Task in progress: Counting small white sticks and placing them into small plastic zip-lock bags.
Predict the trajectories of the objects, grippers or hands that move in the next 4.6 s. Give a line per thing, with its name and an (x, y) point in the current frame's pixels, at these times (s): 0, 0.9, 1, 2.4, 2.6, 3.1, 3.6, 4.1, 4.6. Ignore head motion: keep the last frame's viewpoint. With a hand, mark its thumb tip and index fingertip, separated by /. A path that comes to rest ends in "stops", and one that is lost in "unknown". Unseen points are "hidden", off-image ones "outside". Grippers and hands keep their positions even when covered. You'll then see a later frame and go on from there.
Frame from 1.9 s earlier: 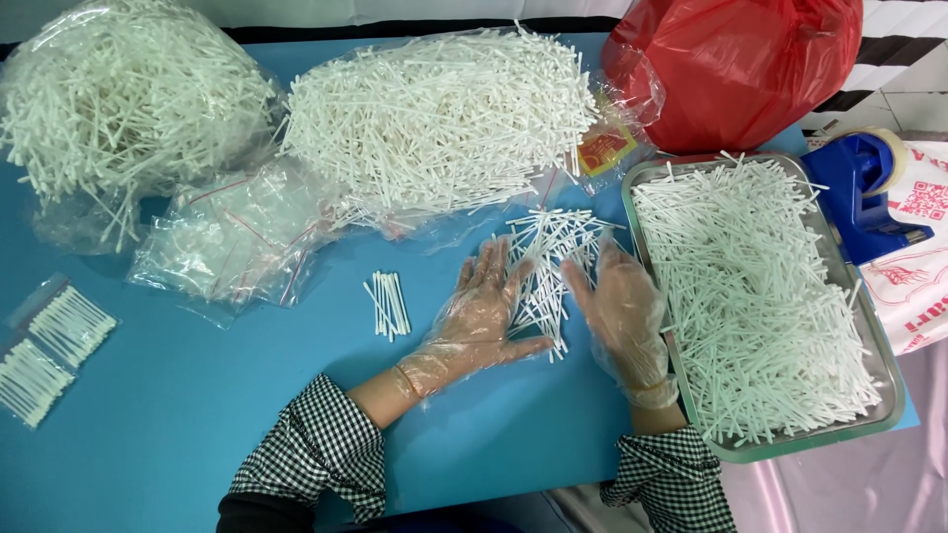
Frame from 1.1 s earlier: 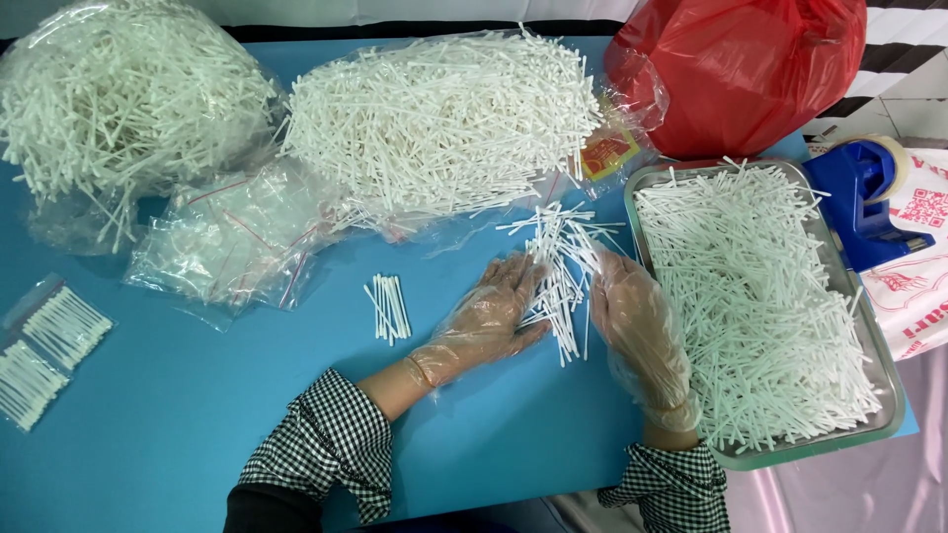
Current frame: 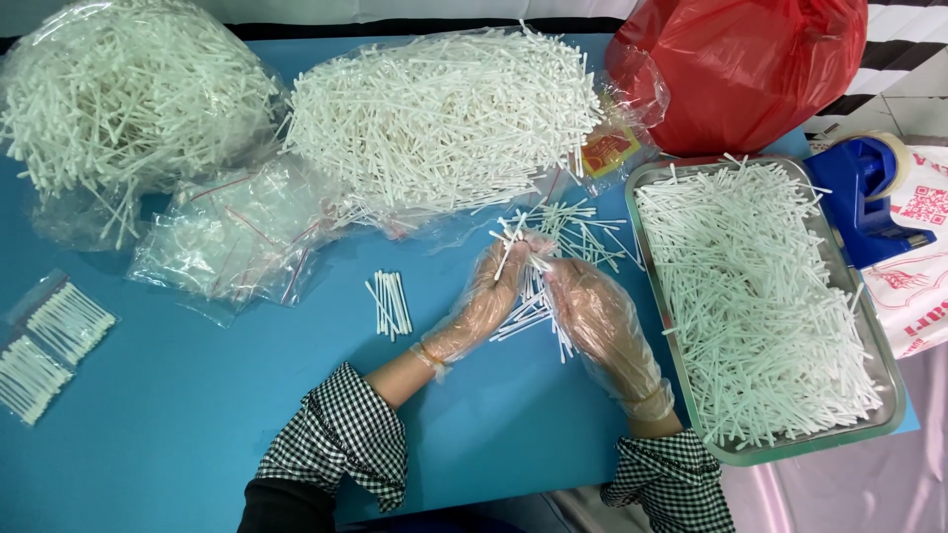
small bunch of white cotton swabs: (515, 246) (507, 242) (507, 242) (547, 273) (526, 271) (511, 289) (496, 309) (489, 306) (488, 291)
left hand: (555, 249)/(556, 226) (531, 236)/(543, 235) (530, 237)/(542, 235) (550, 268)/(558, 273) (523, 279)/(528, 280) (502, 301)/(516, 297) (505, 328)/(513, 330) (510, 315)/(521, 326) (492, 297)/(510, 307)
right hand: (548, 286)/(562, 267) (542, 306)/(538, 289) (547, 298)/(548, 282) (564, 275)/(566, 265) (568, 265)/(573, 254) (491, 327)/(480, 294) (501, 313)/(500, 270) (500, 299)/(496, 271) (549, 273)/(544, 262)

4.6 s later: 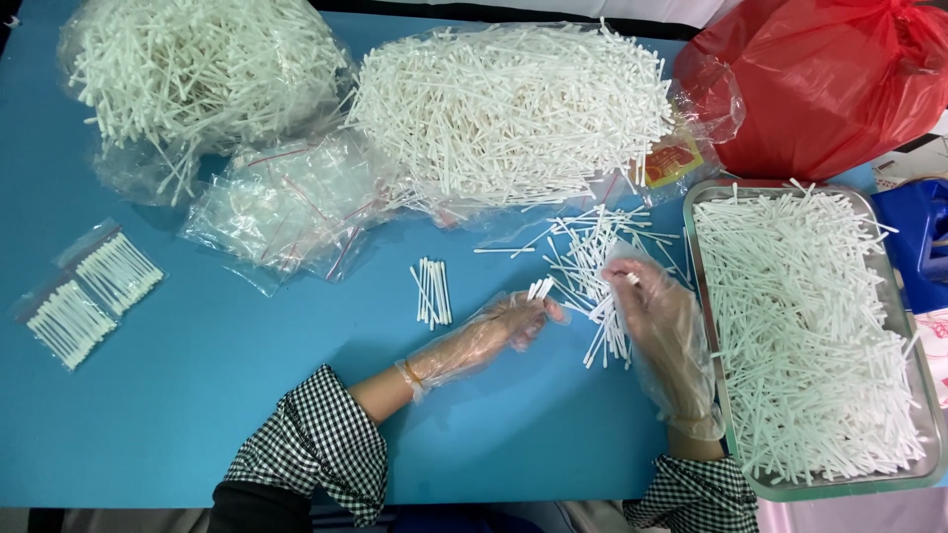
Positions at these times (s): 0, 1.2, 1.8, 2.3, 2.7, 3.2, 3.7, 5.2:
small bunch of white cotton swabs: (539, 293) (566, 314) (546, 320) (554, 316) (556, 317) (546, 340) hidden hidden
left hand: (539, 299)/(557, 312) (561, 335)/(544, 353) (559, 324)/(569, 341) (571, 337)/(563, 364) (580, 344)/(565, 366) (573, 357)/(549, 362) (439, 333)/(450, 281) (438, 332)/(426, 271)
right hand: (610, 283)/(604, 271) (551, 324)/(544, 298) (551, 321)/(533, 290) (549, 320)/(540, 294) (549, 325)/(545, 291) (545, 330)/(533, 310) (444, 367)/(415, 357) (480, 319)/(469, 288)

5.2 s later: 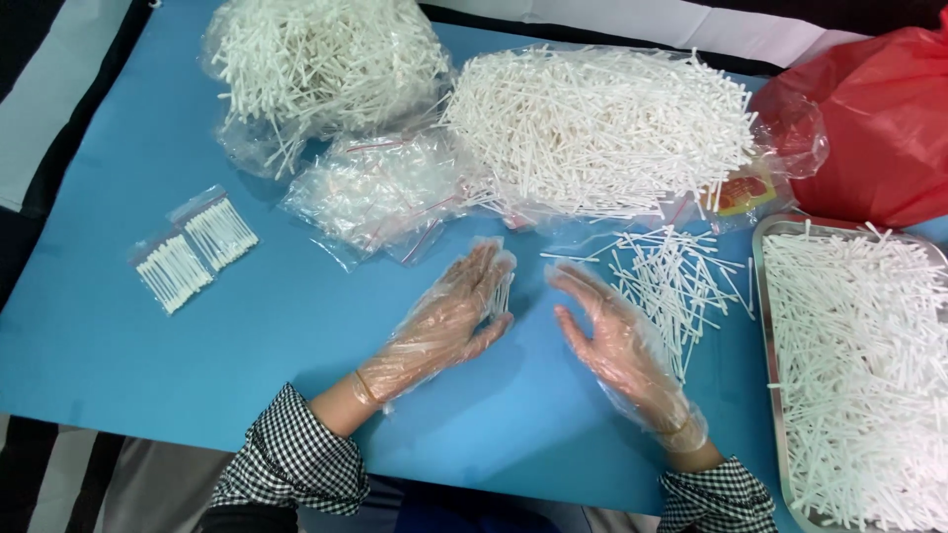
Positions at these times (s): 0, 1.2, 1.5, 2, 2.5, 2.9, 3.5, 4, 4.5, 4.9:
small bunch of white cotton swabs: hidden (664, 279) (668, 276) (675, 271) (685, 264) (661, 267) (614, 292) (616, 299) (618, 306) (609, 296)
left hand: (514, 317)/(508, 260) (640, 301)/(634, 281) (597, 277)/(593, 268) (633, 294)/(627, 298) (712, 274)/(717, 264) (696, 277)/(704, 270) (623, 302)/(636, 291) (597, 322)/(607, 318) (608, 329)/(624, 325) (611, 313)/(623, 309)
right hand: (556, 311)/(549, 280) (658, 295)/(675, 277) (672, 294)/(688, 280) (687, 283)/(699, 275) (673, 291)/(661, 273) (651, 304)/(646, 286) (660, 304)/(678, 281) (603, 321)/(594, 285) (620, 312)/(625, 265) (636, 298)/(636, 263)

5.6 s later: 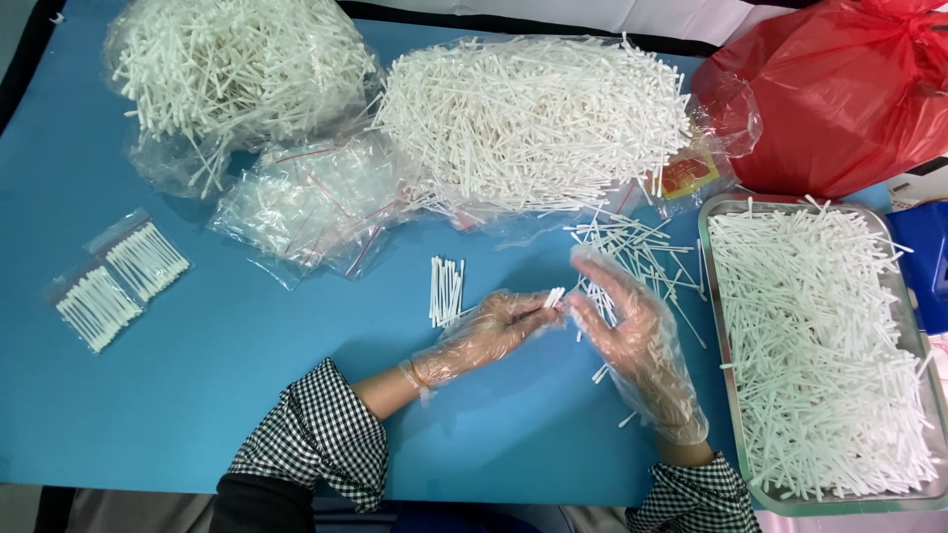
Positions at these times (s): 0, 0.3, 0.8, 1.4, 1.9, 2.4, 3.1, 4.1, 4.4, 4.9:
small bunch of white cotton swabs: (552, 301) (561, 298) (562, 309) (558, 296) (548, 280) (540, 279) (562, 318) (461, 296) (472, 289) (453, 297)
left hand: (554, 316)/(567, 316) (554, 322)/(566, 324) (570, 315)/(580, 318) (557, 299)/(572, 307) (528, 315)/(548, 300) (541, 289)/(558, 286) (562, 327)/(558, 332) (451, 321)/(441, 291) (448, 318)/(435, 315) (425, 304)/(408, 307)
right hand: (567, 297)/(568, 261) (546, 306)/(550, 278) (562, 310)/(549, 276) (592, 284)/(589, 269) (533, 334)/(511, 321) (560, 340)/(531, 311) (566, 314)/(555, 276) (463, 285)/(459, 269) (473, 264)/(468, 248) (462, 280)/(452, 264)

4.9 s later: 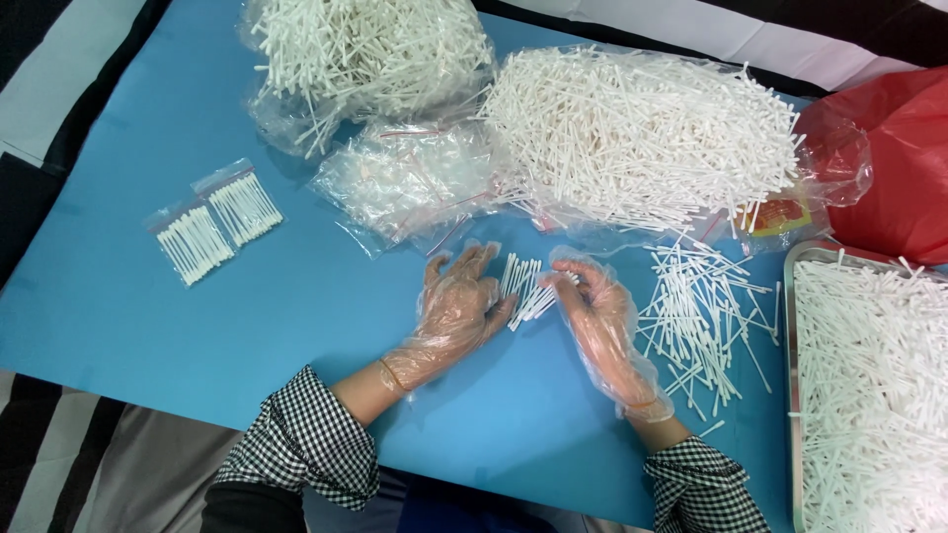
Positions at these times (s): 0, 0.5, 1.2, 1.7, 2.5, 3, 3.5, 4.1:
bundle of white cotton swabs: (523, 287) (517, 293) (516, 295) (515, 297) (513, 305) stops
left hand: (510, 299)/(491, 298) (516, 301)/(506, 256) (524, 326)/(518, 263) (515, 315)/(514, 254) (428, 264)/(433, 216) (461, 288)/(450, 212) (520, 378)/(538, 280) (526, 348)/(511, 256)
right hand: (558, 282)/(549, 265) (530, 269)/(525, 253) (522, 293)/(519, 253) (530, 287)/(535, 249) (451, 238)/(466, 220) (490, 238)/(494, 243) (513, 313)/(514, 314) (507, 253)/(512, 261)

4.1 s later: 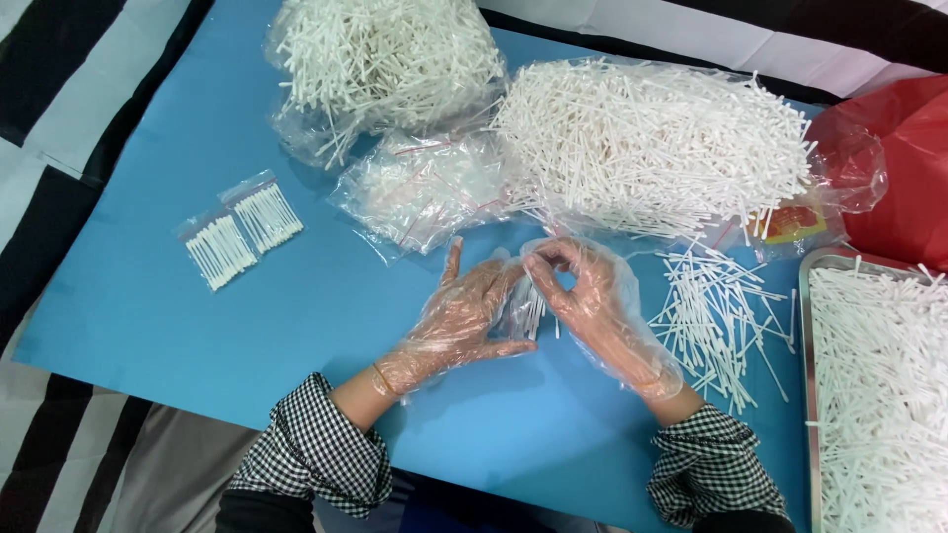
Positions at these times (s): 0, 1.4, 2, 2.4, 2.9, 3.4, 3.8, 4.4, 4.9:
bundle of white cotton swabs: (533, 306) (533, 306) (543, 325) (549, 335) (556, 349) (567, 342) hidden hidden hidden
small clear zip-lock bag: (515, 296) (464, 285) (456, 290) stops
left hand: (541, 350)/(526, 259) (515, 322)/(508, 258) (559, 358)/(540, 305) (542, 337)/(538, 339) (559, 358)/(543, 350) (586, 350)/(579, 353) (574, 346)/(571, 335) (550, 333)/(551, 308) (546, 339)/(552, 295)
right hand: (523, 255)/(527, 263) (582, 310)/(534, 284) (566, 335)/(540, 308) (562, 343)/(559, 346) (551, 331)/(557, 330) (561, 365)/(553, 296) (527, 340)/(520, 313) (531, 319)/(527, 299) (532, 346)/(528, 333)

